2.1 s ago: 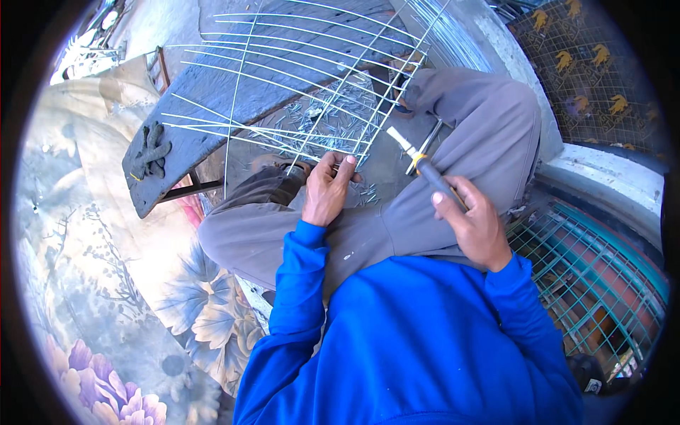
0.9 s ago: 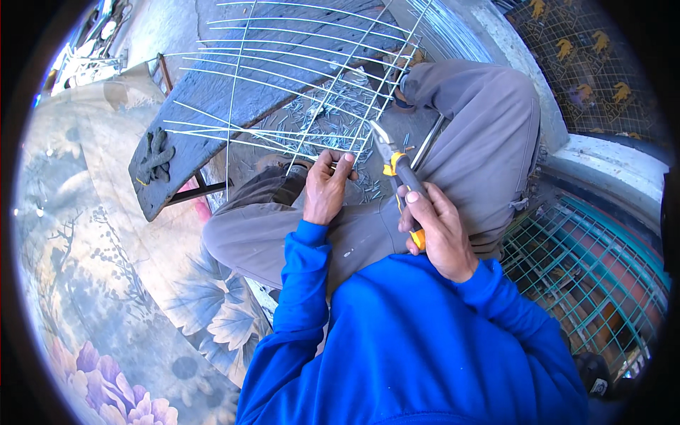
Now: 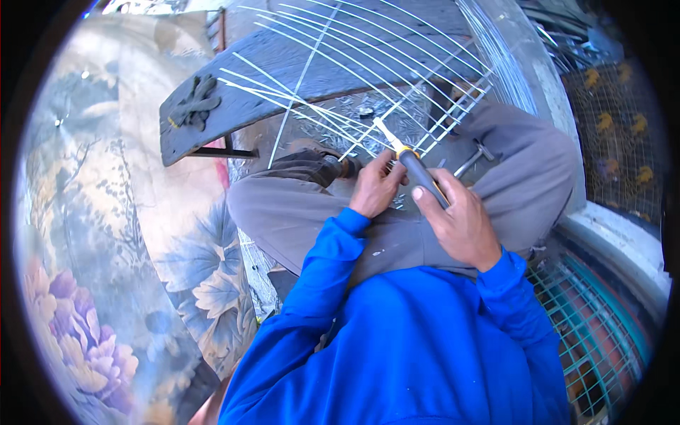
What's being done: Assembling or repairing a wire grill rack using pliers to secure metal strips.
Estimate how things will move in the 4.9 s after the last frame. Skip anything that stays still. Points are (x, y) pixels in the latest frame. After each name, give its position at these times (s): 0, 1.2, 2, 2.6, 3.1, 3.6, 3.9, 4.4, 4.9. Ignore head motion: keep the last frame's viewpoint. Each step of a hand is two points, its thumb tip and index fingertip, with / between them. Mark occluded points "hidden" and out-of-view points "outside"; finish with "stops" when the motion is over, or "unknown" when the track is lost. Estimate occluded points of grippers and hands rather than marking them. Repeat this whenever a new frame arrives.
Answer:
pliers with grey and yellow handles: (411, 161) (380, 145) (425, 154) (456, 197) (450, 198) (443, 194) (442, 197) (449, 198) (450, 196)
right hand: (421, 187)/(429, 181) (391, 163)/(399, 159) (436, 180)/(438, 177) (465, 224)/(468, 219) (457, 223)/(459, 217) (454, 221)/(455, 213) (452, 224)/(454, 214) (455, 230)/(461, 213) (457, 227)/(466, 209)

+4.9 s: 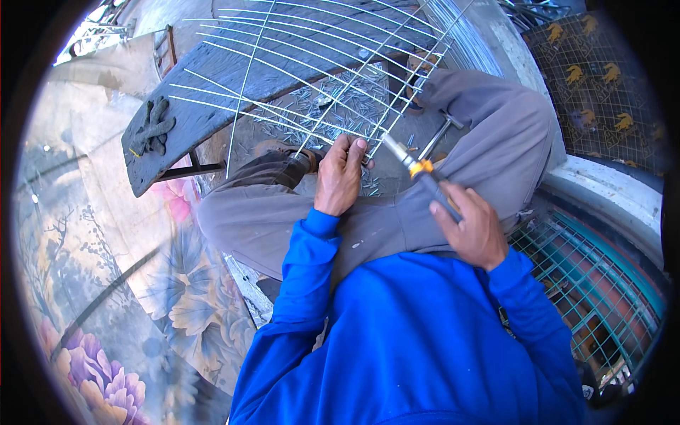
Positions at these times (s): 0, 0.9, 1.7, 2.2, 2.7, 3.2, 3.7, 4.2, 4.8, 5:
wire grill rack: (321, 66) (323, 63) (321, 66) (315, 61) (317, 61) (316, 59) (313, 59) (311, 59) stops
pliers with grey and yellow handles: (424, 175) (389, 141) (400, 145) (399, 140) (387, 148) (400, 138) (404, 129) (396, 141) (402, 128) (399, 130)
left hand: (362, 141)/(364, 152) (373, 146)/(369, 149) (330, 128)/(319, 125) (318, 81)/(306, 70) (319, 90)/(310, 82) (325, 86)/(316, 79) (327, 83)/(319, 74) (320, 85)/(316, 74) (316, 81)/(313, 70) (314, 81)/(312, 74)
right hand: (436, 206)/(443, 187) (394, 172)/(403, 165) (411, 169)/(417, 162) (411, 165)/(415, 161) (402, 171)/(406, 169) (414, 159)/(418, 156) (412, 158)/(420, 154) (412, 160)/(419, 156) (413, 158)/(416, 154) (413, 150)/(415, 149)

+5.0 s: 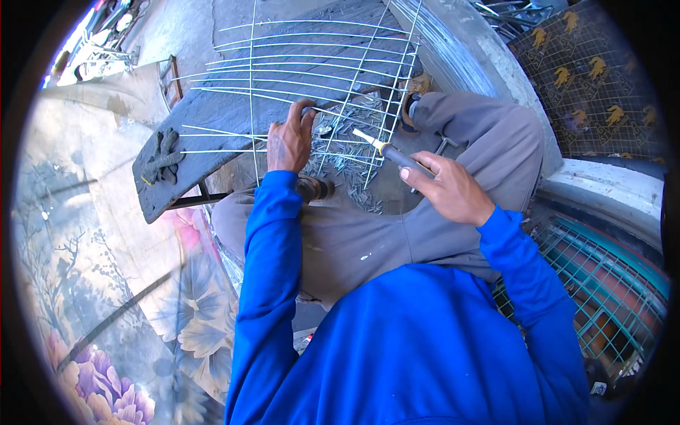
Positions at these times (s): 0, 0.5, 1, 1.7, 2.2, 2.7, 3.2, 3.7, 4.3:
pliers with grey and yellow handles: (392, 154) (392, 150) (394, 149) (399, 153) (402, 148) (404, 142) (404, 148) (409, 142) (402, 141)
right hand: (406, 172)/(409, 170) (402, 173)/(407, 173) (408, 165)/(416, 164) (413, 175)/(417, 174) (415, 176)/(417, 172) (421, 157)/(424, 155) (423, 162)/(427, 160) (425, 159)/(430, 158) (422, 154)/(429, 155)

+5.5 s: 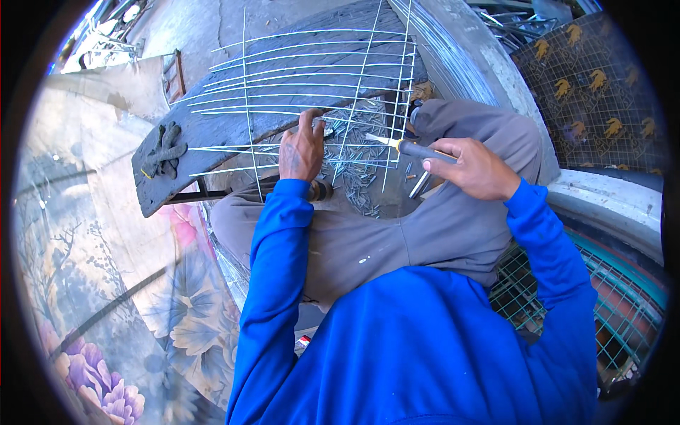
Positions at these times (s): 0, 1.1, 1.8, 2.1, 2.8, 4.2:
wire grill rack: (302, 96) (302, 98) (292, 102) (302, 95) (299, 90) (288, 79)
pliers with grey and yellow handles: (409, 148) (415, 142) (403, 154) (415, 147) (416, 147) (451, 149)
left hand: (321, 125)/(318, 115) (324, 126)/(319, 113) (318, 127)/(310, 116) (331, 128)/(325, 119) (326, 126)/(317, 119) (311, 113)/(302, 114)
right hand: (427, 164)/(434, 161) (426, 164)/(432, 163) (422, 171)/(427, 166) (431, 165)/(437, 158) (434, 165)/(434, 165) (464, 173)/(459, 170)

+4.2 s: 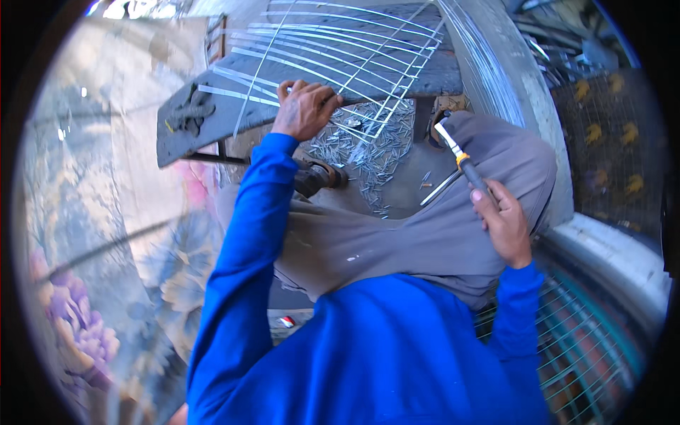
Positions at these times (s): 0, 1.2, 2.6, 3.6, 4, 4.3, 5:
wire grill rack: (324, 64) (309, 71) (302, 63) (309, 56) (319, 55) (310, 56) (301, 58)
pliers with grey and yellow handles: (467, 167) (451, 165) (296, 92) (414, 124) (432, 51) (367, 36) (349, 37)
left hand: (340, 102)/(331, 100) (357, 139)/(326, 124) (356, 145)/(328, 120) (263, 101)/(262, 108) (270, 98)/(258, 107) (268, 94)/(263, 101) (275, 98)/(266, 98)
right hand: (475, 193)/(471, 189) (461, 186)/(462, 184) (303, 102)/(319, 106) (423, 155)/(424, 146) (440, 81)/(450, 67) (377, 63)/(380, 45) (358, 64)/(360, 45)

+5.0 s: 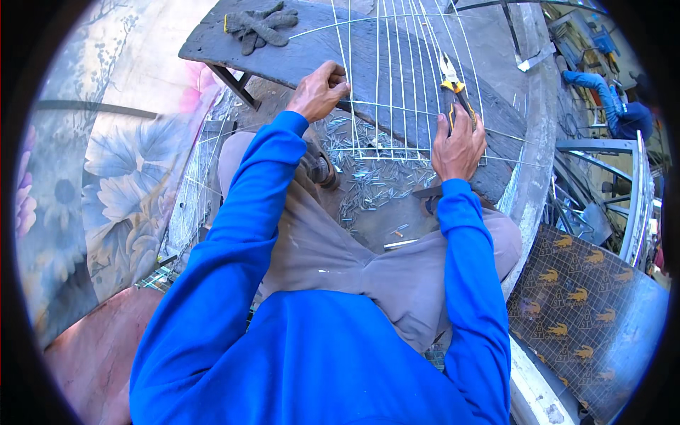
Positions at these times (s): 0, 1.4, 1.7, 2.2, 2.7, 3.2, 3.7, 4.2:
wire grill rack: (404, 72) (411, 76) (408, 78) (405, 90) (416, 96) (414, 103) (413, 103) (419, 104)
pliers with grey and yellow handles: (455, 93) (453, 92) (459, 93) (469, 95) (402, 221) (386, 215) (384, 215) (409, 228)
left hand: (351, 85)/(340, 76) (362, 116)/(369, 92) (361, 119)/(365, 93) (364, 121)/(367, 97) (363, 123)/(358, 99) (362, 174)/(370, 155) (366, 180)/(373, 155) (376, 161)/(374, 160)

